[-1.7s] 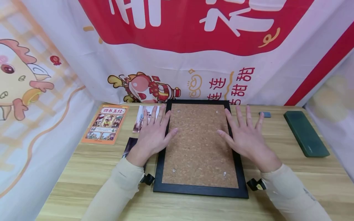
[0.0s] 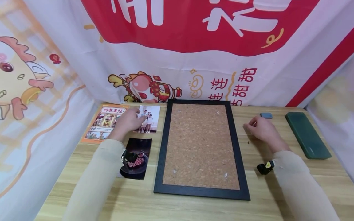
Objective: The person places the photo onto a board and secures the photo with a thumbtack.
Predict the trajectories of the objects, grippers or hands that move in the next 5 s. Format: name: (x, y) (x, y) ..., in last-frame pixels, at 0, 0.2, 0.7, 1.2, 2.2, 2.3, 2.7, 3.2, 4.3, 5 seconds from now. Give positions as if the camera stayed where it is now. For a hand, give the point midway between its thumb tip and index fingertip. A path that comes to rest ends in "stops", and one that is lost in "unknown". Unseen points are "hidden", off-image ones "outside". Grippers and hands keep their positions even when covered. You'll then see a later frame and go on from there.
family portrait photo: (148, 119) (147, 119) (148, 119) (149, 118) (146, 114) (148, 114) (156, 111) (168, 115) (192, 119) (197, 120)
small metal thumbtack: (244, 127) (244, 127) (245, 128) (246, 128) (246, 122) (245, 122) (243, 120) (238, 118) (224, 115) (215, 114)
left hand: (140, 114) (139, 115) (142, 120) (139, 114) (136, 109) (137, 109) (145, 109) (156, 111) (181, 113) (186, 114)
right hand: (244, 126) (244, 127) (244, 128) (243, 126) (242, 122) (242, 122) (241, 120) (235, 119) (221, 116) (212, 115)

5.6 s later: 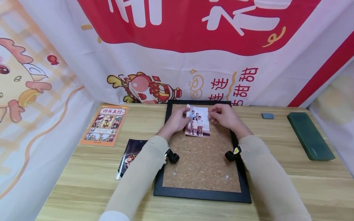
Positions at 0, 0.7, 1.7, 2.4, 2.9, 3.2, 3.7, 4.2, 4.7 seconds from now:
small metal thumbtack: (209, 111) (204, 109) (197, 107) stops
right hand: (207, 113) (202, 110) (195, 107) (196, 108) (196, 109) (196, 109) (196, 109) (197, 111) (200, 112)

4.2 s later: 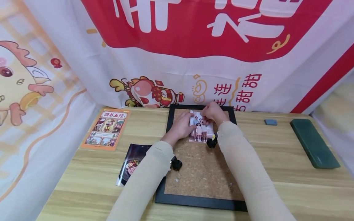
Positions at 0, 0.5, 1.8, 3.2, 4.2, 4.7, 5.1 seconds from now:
dark steak photo: (131, 164) (131, 164) (131, 164) (131, 164) (138, 167) stops
left hand: (192, 119) (192, 119) (177, 127) (136, 147) (136, 146) (133, 146) (132, 144)
right hand: (199, 115) (202, 117) (218, 123) (251, 145) (249, 147) stops

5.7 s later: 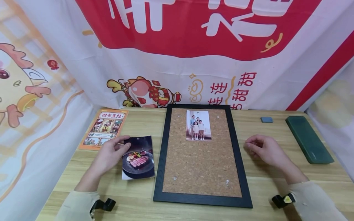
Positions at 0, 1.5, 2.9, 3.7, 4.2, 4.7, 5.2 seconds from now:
dark steak photo: (138, 158) (190, 162) (199, 164) stops
small metal thumbtack: (246, 144) (215, 139) (198, 143) stops
left hand: (129, 140) (178, 145) (188, 147) stops
right hand: (243, 144) (212, 140) (196, 143) stops

